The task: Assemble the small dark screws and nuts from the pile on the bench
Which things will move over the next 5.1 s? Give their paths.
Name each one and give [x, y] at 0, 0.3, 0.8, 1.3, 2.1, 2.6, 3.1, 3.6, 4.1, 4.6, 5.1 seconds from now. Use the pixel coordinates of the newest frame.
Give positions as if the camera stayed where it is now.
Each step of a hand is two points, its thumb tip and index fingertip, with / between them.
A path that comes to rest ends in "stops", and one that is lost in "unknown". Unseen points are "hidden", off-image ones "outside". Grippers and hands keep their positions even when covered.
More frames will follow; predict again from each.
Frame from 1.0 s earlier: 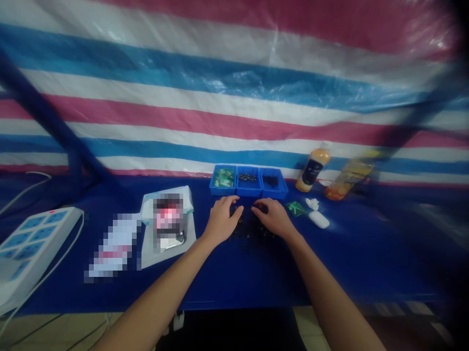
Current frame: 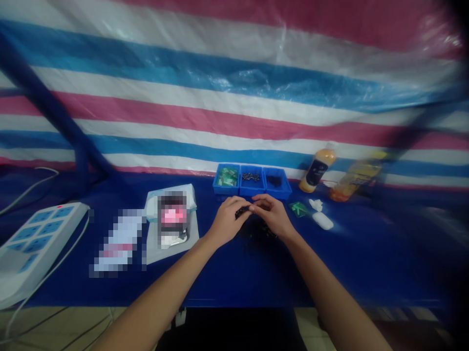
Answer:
small dark screw: [248, 207] [250, 205] [249, 204] [254, 202] [269, 197] hidden hidden hidden hidden hidden hidden
pinch of small dark nuts: hidden hidden hidden hidden hidden hidden [270, 177] [270, 170] [250, 213] hidden hidden
left hand: [250, 210]/[253, 206] [249, 209]/[252, 206] [246, 207]/[248, 203] [246, 205]/[247, 201] [244, 206]/[246, 207] [241, 205]/[243, 206] [242, 206]/[245, 207] [243, 207]/[245, 207] [243, 212]/[245, 209] [247, 213]/[248, 205] [247, 208]/[250, 206]
right hand: [252, 209]/[252, 200] [252, 205]/[252, 201] [252, 207]/[249, 210] [257, 203]/[256, 206] [268, 192]/[268, 197] [274, 182]/[273, 180] [272, 183]/[270, 182] [269, 171]/[268, 170] [252, 218]/[249, 215] [256, 207]/[251, 205] [251, 205]/[249, 200]

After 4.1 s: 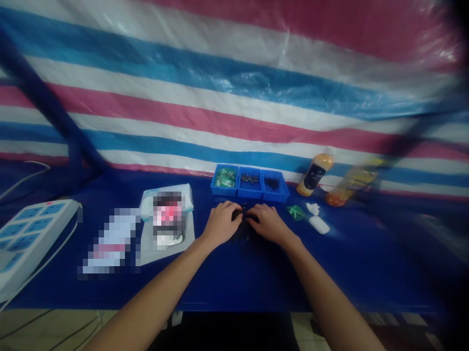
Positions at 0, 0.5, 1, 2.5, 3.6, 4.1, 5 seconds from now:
small dark screw: hidden [245, 211] [248, 207] [268, 199] hidden hidden hidden
left hand: [241, 214]/[242, 211] [245, 216]/[246, 208] [245, 210]/[248, 208] [241, 204]/[244, 211] [235, 215]/[238, 212] stops
right hand: [249, 220]/[246, 217] [254, 209]/[248, 207] [249, 207]/[247, 202] [269, 195]/[271, 204] [249, 219]/[243, 211] [252, 209]/[247, 204] [252, 181]/[250, 180]

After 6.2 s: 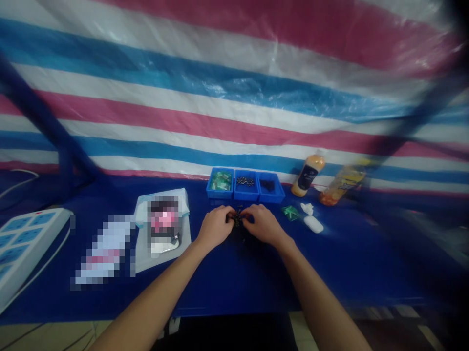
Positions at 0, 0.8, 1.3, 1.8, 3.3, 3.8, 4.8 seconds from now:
small dark screw with nut: hidden hidden hidden [238, 210] [245, 208] [250, 205] [255, 203]
left hand: [229, 219]/[236, 216] [227, 215]/[234, 210] [230, 214]/[237, 213] [231, 215]/[239, 213] [237, 218]/[246, 210] [234, 210]/[241, 206] [231, 203]/[234, 205]
right hand: [246, 219]/[241, 216] [236, 229]/[235, 224] [243, 222]/[237, 222] [255, 205]/[248, 203] [248, 209]/[247, 211] [251, 205]/[252, 193] [256, 201]/[260, 192]

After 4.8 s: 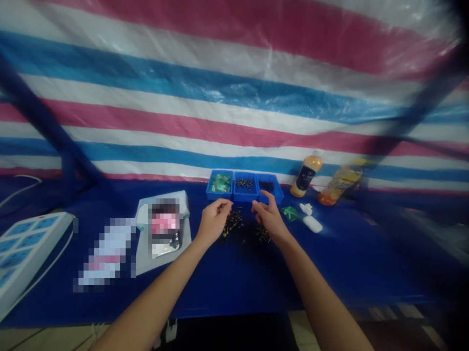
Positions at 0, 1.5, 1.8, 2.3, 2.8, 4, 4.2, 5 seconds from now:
small dark screw with nut: hidden hidden [237, 210] [253, 204] hidden hidden hidden hidden
left hand: [230, 205]/[233, 206] [231, 216]/[234, 214] [236, 209]/[238, 210] [234, 206]/[239, 210] [236, 215]/[238, 215] [236, 213]/[239, 215] [235, 210]/[237, 214] [241, 216]/[242, 215]
right hand: [255, 202]/[259, 193] [240, 228]/[238, 229] [246, 214]/[245, 220] [256, 203]/[261, 200] [238, 240]/[238, 235] [240, 225]/[239, 226] [245, 217]/[242, 217] [247, 212]/[247, 217]

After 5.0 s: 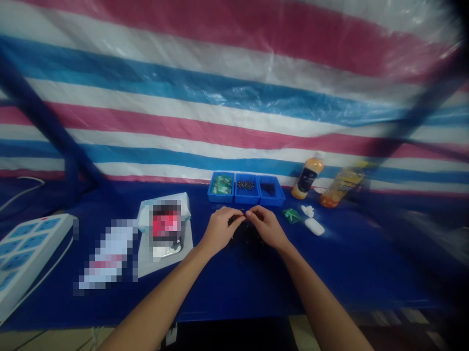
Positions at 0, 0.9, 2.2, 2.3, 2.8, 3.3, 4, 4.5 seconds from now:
left hand: [243, 218]/[244, 216] [232, 216]/[235, 216] [239, 226]/[239, 227] [240, 225]/[240, 225] [240, 223]/[241, 224] [240, 222]/[241, 223] [236, 229]/[240, 226] [237, 217]/[243, 213]
right hand: [249, 213]/[249, 219] [249, 222]/[246, 218] [248, 223]/[249, 224] [249, 220]/[248, 220] [249, 214]/[248, 212] [254, 211]/[257, 217] [256, 208]/[255, 207] [251, 216]/[248, 215]

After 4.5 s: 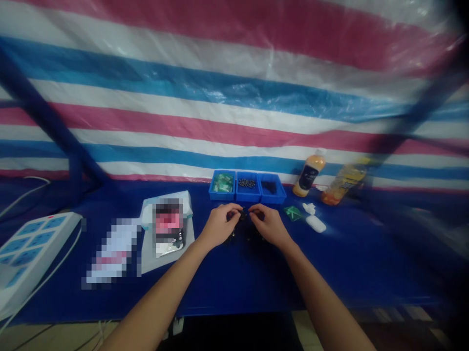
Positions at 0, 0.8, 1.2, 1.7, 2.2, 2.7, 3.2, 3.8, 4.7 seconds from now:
small dark screw with nut: [242, 210] [244, 211] [265, 198] hidden hidden hidden hidden hidden hidden
left hand: [238, 214]/[244, 211] [242, 211]/[241, 209] [238, 209]/[239, 210] [233, 220]/[236, 218] stops
right hand: [251, 213]/[249, 213] [247, 212]/[246, 219] [265, 198]/[267, 199] [245, 225]/[246, 223] [247, 224]/[246, 225] [248, 225]/[243, 223] [247, 228]/[244, 226] [243, 228]/[243, 227] [253, 212]/[254, 209]

